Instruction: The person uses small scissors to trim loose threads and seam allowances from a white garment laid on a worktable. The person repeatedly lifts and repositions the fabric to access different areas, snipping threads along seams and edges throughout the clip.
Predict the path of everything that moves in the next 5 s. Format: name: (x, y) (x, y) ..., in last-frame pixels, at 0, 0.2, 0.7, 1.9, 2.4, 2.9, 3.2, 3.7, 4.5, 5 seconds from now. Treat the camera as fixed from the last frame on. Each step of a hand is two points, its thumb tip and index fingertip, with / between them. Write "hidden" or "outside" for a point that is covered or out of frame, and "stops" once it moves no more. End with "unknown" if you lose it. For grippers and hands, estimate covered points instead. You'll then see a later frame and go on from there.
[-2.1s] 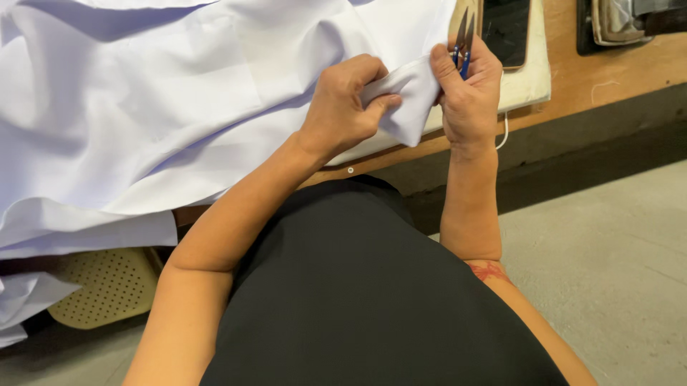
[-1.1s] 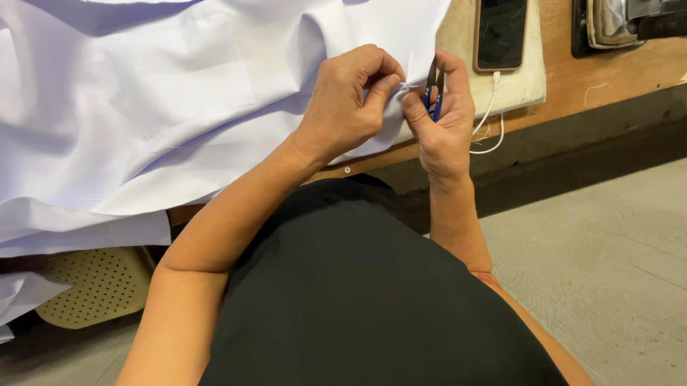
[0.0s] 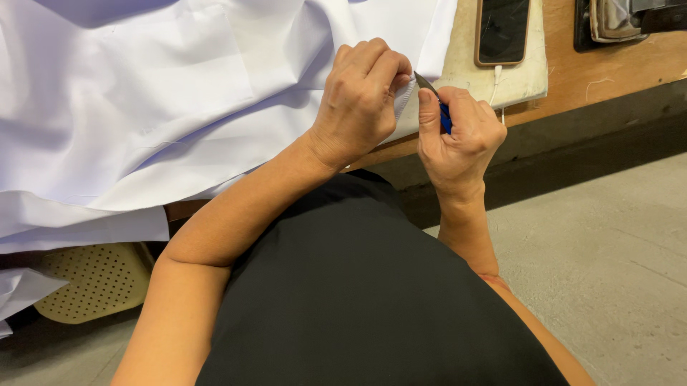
blue-handled thread snips: (438, 103) (457, 91) (461, 67) (497, 92) (504, 40) (465, 78) (449, 84) (476, 85) (485, 70) (452, 41)
white garment: (215, 102) (214, 103) (218, 104) (215, 105) (213, 101) (208, 97) (207, 100) (213, 104) (233, 110) (235, 113)
left hand: (401, 74)/(400, 77) (404, 69)/(399, 74) (397, 76)/(394, 78) (398, 102)/(421, 62) (405, 77)/(437, 47) (407, 72)/(436, 34) (409, 73)/(436, 36) (410, 70)/(439, 31) (261, 150)/(279, 138) (203, 177)/(220, 174)
right hand: (420, 90)/(432, 104) (441, 79)/(444, 87) (437, 78)/(430, 62) (463, 67)/(476, 61) (470, 49)/(465, 54) (435, 77)/(451, 64) (425, 81)/(447, 99) (458, 70)/(453, 66) (465, 59)/(485, 47) (419, 60)/(431, 47)

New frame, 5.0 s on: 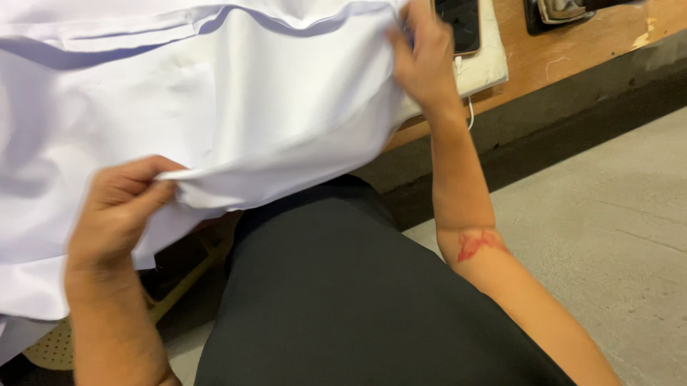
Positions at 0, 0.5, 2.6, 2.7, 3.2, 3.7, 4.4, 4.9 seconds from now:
blue-handled thread snips: (409, 30) outside hidden outside (373, 4) (146, 109) outside outside
white garment: (204, 118) (151, 96) outside outside (213, 21) (91, 99) (78, 98) (69, 101)
left hand: (178, 182)/(194, 178) outside outside outside outside/(17, 203) outside outside outside
right hand: (380, 52)/(390, 39) outside outside outside (378, 10)/outside (135, 118)/(125, 116) outside outside

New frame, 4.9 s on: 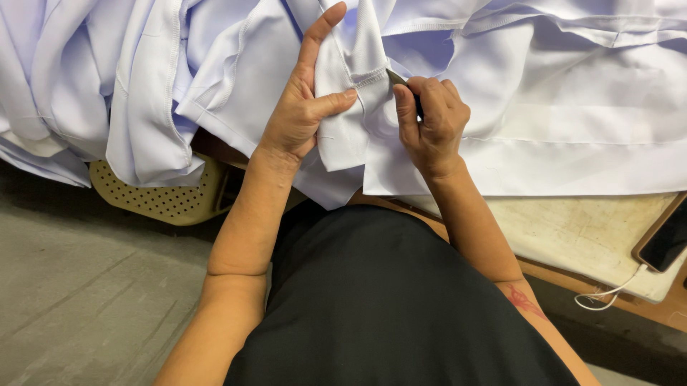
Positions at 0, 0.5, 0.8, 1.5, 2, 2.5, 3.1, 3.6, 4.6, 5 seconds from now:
blue-handled thread snips: (406, 88) (404, 90) (402, 89) (467, 14) (570, 51) (534, 86) (547, 121) (526, 100) (531, 106) (586, 107)
white garment: (483, 102) (485, 101) (484, 102) (460, 97) (494, 99) (480, 102) (511, 94) (544, 105) (552, 107) (578, 94)
left hand: (355, 101)/(340, 15) (354, 99)/(339, 13) (356, 95)/(339, 14) (378, 92)/(392, 88) (484, 83)/(488, 69) (474, 106)/(497, 86) (505, 85)/(510, 74) (501, 78)/(498, 80) (501, 62)/(557, 16) (534, 96)/(553, 90)
right hand: (398, 85)/(406, 90) (394, 85)/(405, 91) (391, 85)/(406, 86) (463, 28)/(475, 6) (558, 50)/(572, 41) (517, 79)/(515, 91) (551, 106)/(542, 117) (515, 98)/(519, 109) (514, 98)/(516, 91) (574, 100)/(572, 95)

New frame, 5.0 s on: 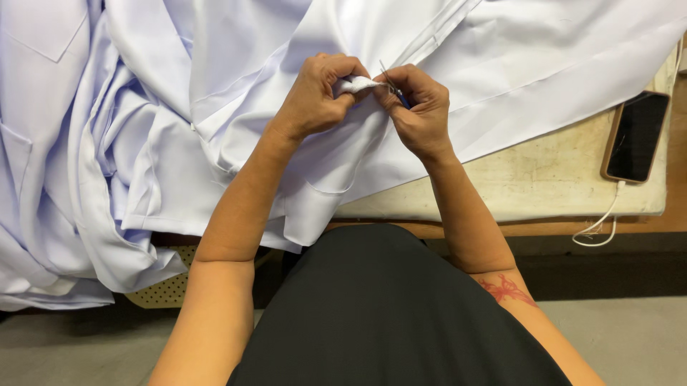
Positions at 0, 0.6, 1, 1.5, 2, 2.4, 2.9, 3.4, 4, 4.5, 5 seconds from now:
blue-handled thread snips: (395, 88) (388, 87) (388, 81) (395, 81) (408, 69) (400, 70) (398, 81) (422, 76) (388, 92) (395, 131) (399, 89)
white garment: (419, 66) (410, 72) (417, 70) (417, 67) (423, 63) (423, 63) (411, 65) (399, 79) (409, 76) (389, 90) (382, 93)
left hand: (356, 97)/(367, 85) (365, 75)/(362, 91) (368, 77)/(364, 91) (370, 78)/(366, 93) (368, 85)/(362, 105) (315, 24)/(317, 40) (378, 96)/(373, 96) (363, 85)/(361, 93) (372, 93)/(369, 99) (245, 100)/(240, 85) (348, 86)/(350, 83)
right hand: (377, 88)/(379, 84) (394, 90)/(389, 112) (394, 82)/(391, 105) (401, 80)/(399, 106) (404, 73)/(395, 91) (383, 77)/(380, 85) (380, 92)/(382, 101) (397, 79)/(403, 77) (384, 96)/(406, 107) (370, 146)/(390, 120) (384, 94)/(381, 105)

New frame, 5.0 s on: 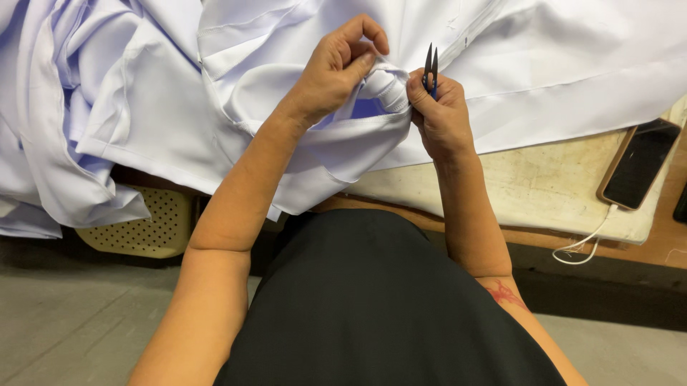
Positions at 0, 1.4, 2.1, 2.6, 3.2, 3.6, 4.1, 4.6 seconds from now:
blue-handled thread snips: (430, 75) (425, 105) (466, 98) (465, 142) (472, 162) (522, 153) (494, 160) (389, 23)
white garment: (413, 75) (430, 80) (421, 98) (420, 97) (438, 102) (441, 77) (444, 71) (480, 55)
left hand: (378, 60)/(382, 56) (401, 60)/(403, 88) (349, 122)/(364, 111) (332, 161)/(342, 144) (340, 96)/(349, 109) (298, 112)/(259, 83) (301, 151)/(304, 135) (387, 151)/(390, 139)
right hand: (413, 77)/(407, 88) (415, 97)/(420, 116) (451, 95)/(441, 107) (448, 133)/(442, 129) (460, 148)/(452, 143) (509, 141)/(506, 136) (493, 149)/(492, 138) (370, 41)/(401, 14)

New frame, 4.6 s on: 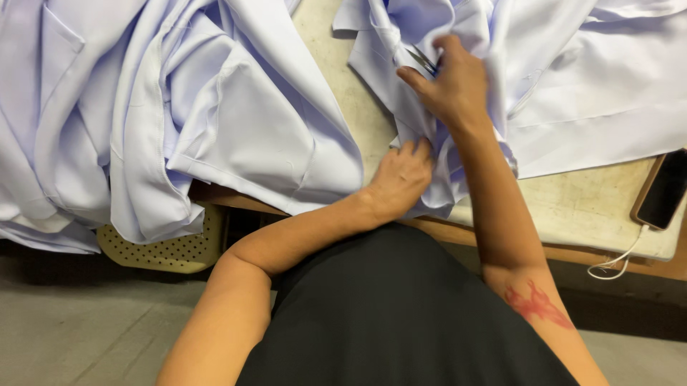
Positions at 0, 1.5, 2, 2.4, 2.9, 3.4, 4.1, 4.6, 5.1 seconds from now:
blue-handled thread snips: (427, 62) (518, 105) (463, 102) (444, 93) (571, 116) (518, 170) (525, 130) (457, 187) (653, 119)
white garment: (510, 96) (551, 87) (530, 103) (530, 102) (485, 118) (456, 143) (462, 169) (429, 153) (466, 122)
left hand: (418, 175)/(421, 163) (436, 105)/(373, 28) (413, 80)/(408, 85) (413, 84)/(408, 90) (271, 21)/(272, 28) (332, 165)/(321, 157) (282, 145)/(265, 142) (291, 166)/(286, 166) unknown
right hand: (409, 77)/(439, 56) (483, 93)/(481, 103) (438, 111)/(459, 82) (435, 94)/(456, 94) (552, 111)/(564, 119) (514, 167)/(523, 169) (495, 140)/(500, 122) (462, 185)/(455, 179) (628, 114)/(616, 135)

